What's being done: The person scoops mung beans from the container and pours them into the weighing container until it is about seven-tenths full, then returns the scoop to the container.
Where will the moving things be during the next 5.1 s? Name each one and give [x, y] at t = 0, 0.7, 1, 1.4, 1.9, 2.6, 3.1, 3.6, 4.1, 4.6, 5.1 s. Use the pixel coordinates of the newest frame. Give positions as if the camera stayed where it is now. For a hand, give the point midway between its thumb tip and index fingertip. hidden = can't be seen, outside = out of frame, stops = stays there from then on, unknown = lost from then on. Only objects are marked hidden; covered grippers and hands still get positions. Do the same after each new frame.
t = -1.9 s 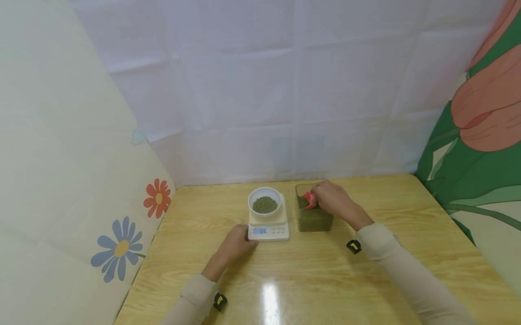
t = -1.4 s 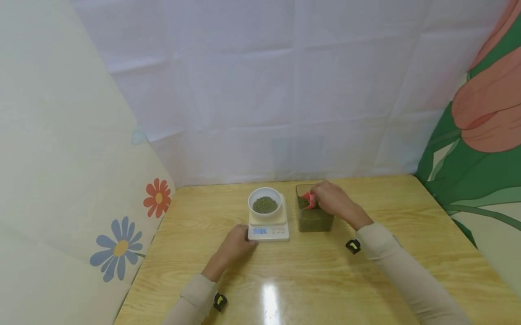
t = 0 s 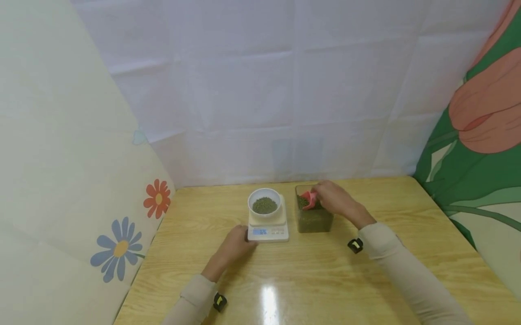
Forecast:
pink plastic scoop: [309, 200] [311, 198] [311, 198] [311, 197] [312, 196] [312, 195] [313, 193] [315, 192] [315, 191] stops
right hand: [319, 197] [318, 197] [320, 197] [321, 195] [324, 194] [325, 193] [328, 191] [330, 189] stops

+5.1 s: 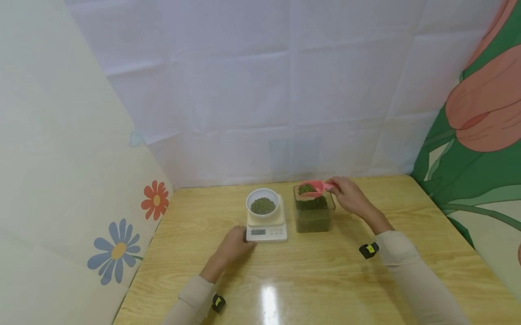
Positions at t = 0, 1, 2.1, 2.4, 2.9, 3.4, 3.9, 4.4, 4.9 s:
pink plastic scoop: [314, 188] [306, 183] [293, 185] [290, 186] [286, 186] [284, 188] stops
right hand: [329, 187] [320, 184] [307, 185] [304, 185] [300, 186] [296, 188] stops

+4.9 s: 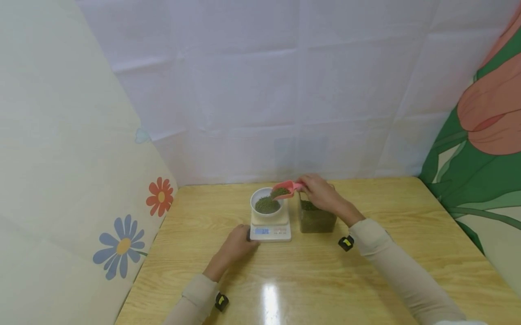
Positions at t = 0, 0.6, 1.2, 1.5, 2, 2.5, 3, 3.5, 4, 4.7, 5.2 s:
pink plastic scoop: [286, 190] [286, 190] [285, 190] [285, 190] [285, 190] [285, 191] [285, 191] [285, 191] [285, 192] [289, 190] [299, 188]
right hand: [298, 189] [298, 189] [297, 189] [296, 189] [296, 189] [296, 189] [297, 190] [297, 190] [297, 191] [302, 190] [312, 189]

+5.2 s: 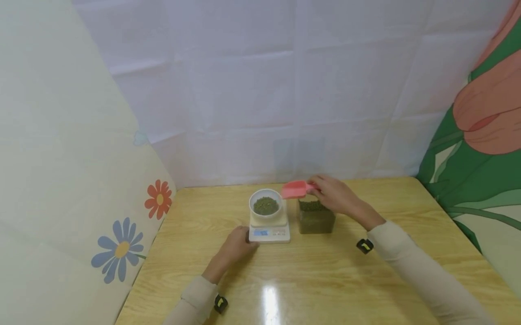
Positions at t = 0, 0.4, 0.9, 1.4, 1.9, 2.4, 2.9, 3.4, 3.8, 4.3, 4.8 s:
pink plastic scoop: [297, 189] [306, 188] [318, 187] [324, 189] [326, 194] [323, 196] [323, 197] [322, 199] [320, 201] stops
right hand: [310, 189] [321, 190] [332, 188] [339, 189] [338, 194] [334, 194] [334, 196] [332, 199] [330, 200] stops

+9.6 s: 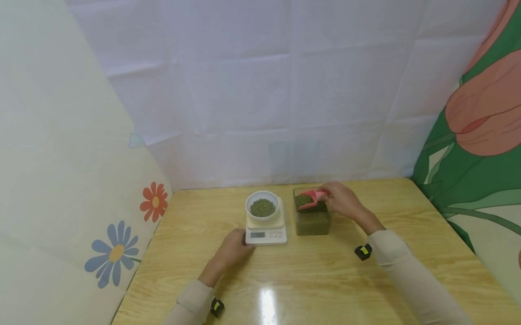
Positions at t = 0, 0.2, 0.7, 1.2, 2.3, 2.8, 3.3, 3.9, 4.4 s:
pink plastic scoop: [310, 199] [311, 198] [311, 196] [313, 195] [315, 192] [314, 189] [308, 186] [300, 185] [296, 185]
right hand: [321, 197] [322, 197] [324, 195] [327, 193] [329, 191] [327, 188] [322, 186] [313, 185] [309, 185]

